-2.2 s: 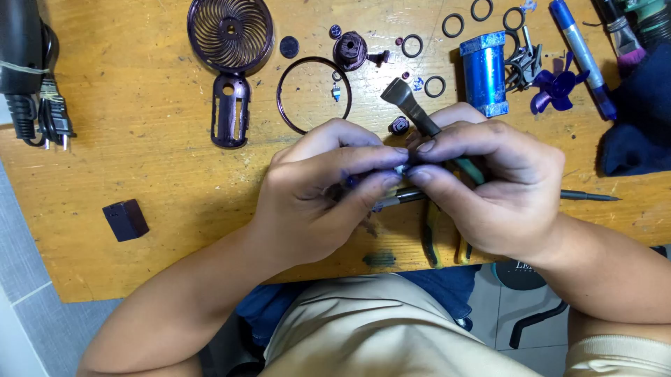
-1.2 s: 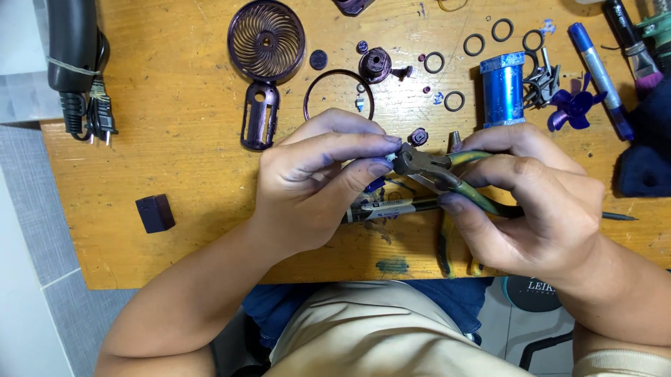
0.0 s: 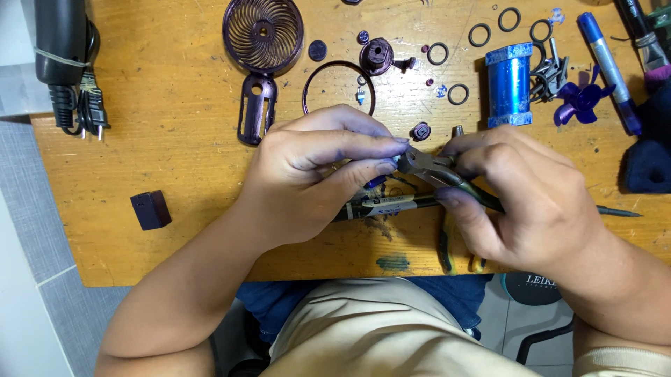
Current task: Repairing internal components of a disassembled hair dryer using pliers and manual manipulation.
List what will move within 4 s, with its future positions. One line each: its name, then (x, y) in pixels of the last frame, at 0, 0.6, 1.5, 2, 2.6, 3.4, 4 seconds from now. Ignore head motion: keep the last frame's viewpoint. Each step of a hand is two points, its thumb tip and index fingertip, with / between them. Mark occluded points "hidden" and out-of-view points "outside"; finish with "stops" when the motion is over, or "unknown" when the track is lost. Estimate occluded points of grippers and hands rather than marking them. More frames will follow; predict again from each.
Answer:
tiny purple and white component with metal pin: (395, 159) (399, 162) (392, 156) (381, 135) (391, 148) (396, 154) (395, 145)
left hand: (384, 163)/(399, 150) (395, 174)/(403, 155) (385, 161)/(398, 146) (368, 137)/(383, 129) (383, 161)/(391, 141) (391, 166)/(401, 145) (390, 156)/(398, 137)
right hand: (448, 189)/(464, 171) (452, 188)/(446, 160) (441, 187)/(440, 154) (449, 190)/(465, 145) (452, 192)/(478, 181) (438, 187)/(482, 191) (433, 176)/(489, 200)

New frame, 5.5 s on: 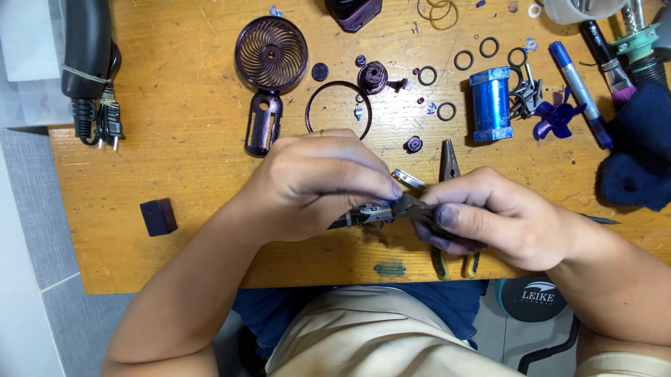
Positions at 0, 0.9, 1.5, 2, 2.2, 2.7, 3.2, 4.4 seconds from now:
green-handled end-cutting pliers: (440, 216) (440, 189) (441, 197) (448, 202) (446, 192) (449, 155) (466, 126) (453, 160)
tiny purple and white component with metal pin: (394, 199) (391, 170) (392, 181) (399, 190) (396, 173) (341, 182) (343, 179) (373, 147)
left hand: (386, 192)/(393, 195) (389, 182)/(393, 166) (387, 186)/(399, 179) (374, 182)/(399, 184) (386, 175)/(405, 147) (336, 114)/(343, 92) (354, 189)/(334, 174) (372, 164)/(372, 136)
right hand: (442, 214)/(439, 249) (434, 196)/(435, 168) (435, 205)/(424, 194) (444, 208)/(428, 228) (444, 200)/(430, 203) (446, 167)/(451, 133) (451, 148)/(492, 150) (448, 195)/(467, 177)

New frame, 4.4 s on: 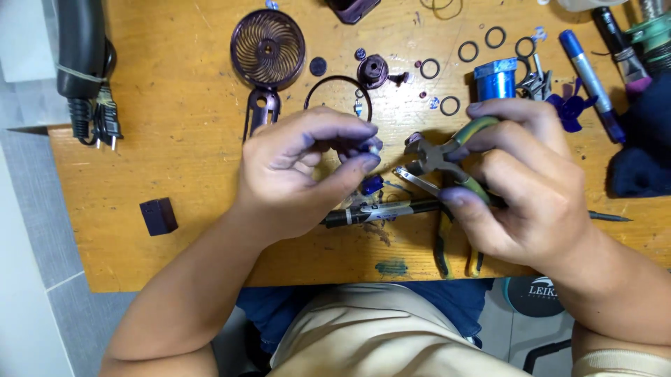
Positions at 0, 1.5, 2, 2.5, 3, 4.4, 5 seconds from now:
green-handled end-cutting pliers: (457, 159) (469, 149) (453, 167) (451, 172) (449, 175) (449, 182) (450, 169)
tiny purple and white component with metal pin: (372, 148) (391, 192) (384, 175) (388, 179) (389, 175) (390, 176) (388, 165)
left hand: (373, 164)/(372, 136) (402, 203)/(387, 180) (393, 181)/(380, 165) (397, 192)/(384, 171) (392, 186)/(384, 172) (386, 186)/(392, 168) (382, 178)/(388, 157)
right hand: (452, 196)/(472, 176) (467, 185)/(482, 168) (443, 185)/(476, 170) (442, 188)/(480, 180) (441, 184)/(474, 181) (438, 197)/(478, 194) (437, 185)/(484, 183)

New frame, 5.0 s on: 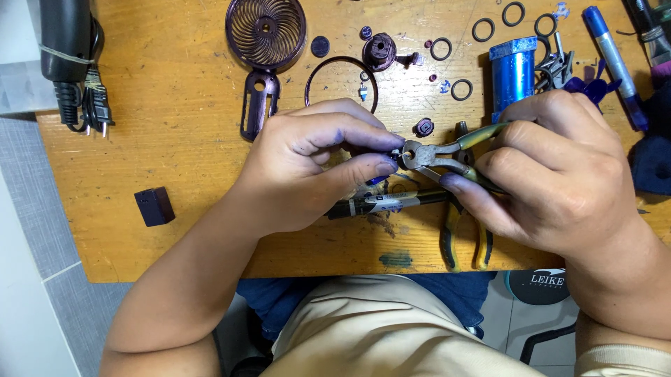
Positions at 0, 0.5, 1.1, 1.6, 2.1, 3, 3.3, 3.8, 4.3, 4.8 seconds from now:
green-handled end-cutting pliers: (461, 158) (461, 160) (458, 172) (461, 169) (449, 173) (457, 178) (458, 177) (454, 174) (468, 153) (483, 111)
tiny purple and white component with metal pin: (396, 154) (399, 156) (402, 163) (400, 157) (392, 163) (397, 170) (398, 169) (395, 162) (382, 153) (382, 153)
left hand: (389, 167)/(396, 145) (393, 163)/(397, 148) (388, 167)/(401, 157) (391, 163)/(398, 150) (387, 166)/(383, 164) (388, 174)/(400, 159) (387, 173)/(401, 157) (389, 167)/(388, 160) (377, 153)/(389, 153) (374, 154)/(394, 153)
right hand: (447, 174)/(497, 172) (444, 175)/(499, 176) (442, 172)/(458, 143) (441, 167)/(465, 145) (427, 170)/(455, 151) (444, 183)/(449, 152) (441, 181)/(451, 151) (437, 172)/(463, 153) (458, 152)/(479, 136) (458, 140)/(513, 132)

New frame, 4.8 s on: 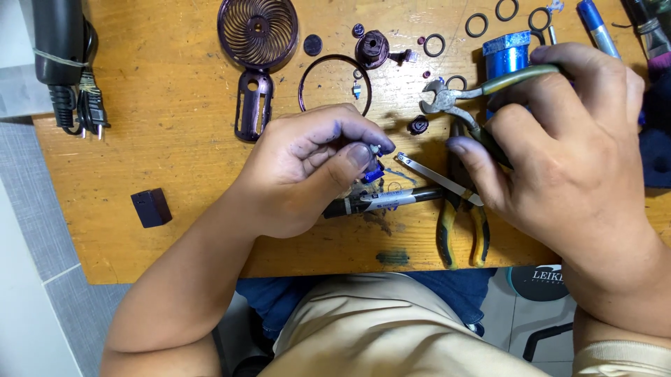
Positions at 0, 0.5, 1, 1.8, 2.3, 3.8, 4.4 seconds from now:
green-handled end-cutting pliers: (478, 106) (458, 142) (451, 150) (449, 160) (454, 165) (452, 160) (455, 176)
tiny purple and white component with metal pin: (375, 150) (379, 134) (389, 137) (387, 144) (391, 162) (389, 149) (391, 174)
left hand: (367, 151)/(388, 150) (368, 138)/(387, 123) (357, 139)/(390, 124) (370, 148)/(386, 133) (379, 165)/(398, 150) (380, 158)/(385, 149) (380, 176)/(392, 163)
right hand: (453, 136)/(508, 126) (437, 163)/(493, 157) (430, 166)/(482, 164) (430, 164)/(501, 188) (447, 176)/(505, 200) (436, 163)/(505, 190) (446, 189)/(498, 205)

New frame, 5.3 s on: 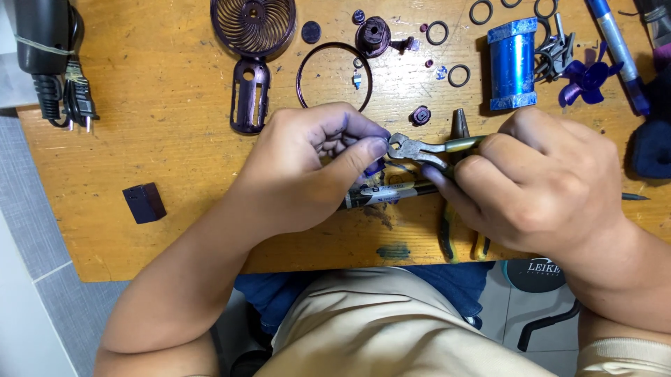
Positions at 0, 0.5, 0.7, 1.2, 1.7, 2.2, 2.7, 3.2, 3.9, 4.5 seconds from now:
green-handled end-cutting pliers: (446, 157) (439, 162) (445, 157) (457, 157) (484, 98) (464, 134) (460, 147) (458, 151) (458, 160) (462, 171)
tiny purple and white component with metal pin: (386, 143) (381, 152) (385, 151) (394, 146) (380, 135) (387, 133) (393, 137) (393, 142) (398, 151) (403, 166)
left hand: (377, 144)/(384, 150) (375, 149)/(370, 168) (375, 139)/(381, 128) (389, 157)/(393, 132) (374, 139)/(387, 126) (379, 137)/(387, 124) (381, 145)/(388, 131) (375, 150)/(387, 133) (377, 156)/(393, 141) (371, 153)/(397, 157)
right hand: (430, 159)/(499, 186) (422, 166)/(493, 190) (430, 161)/(500, 181) (441, 159)/(512, 184) (457, 118)/(518, 124) (444, 165)/(501, 157) (441, 171)/(498, 168) (444, 172)/(503, 179) (436, 166)/(473, 138) (450, 181)/(457, 143)

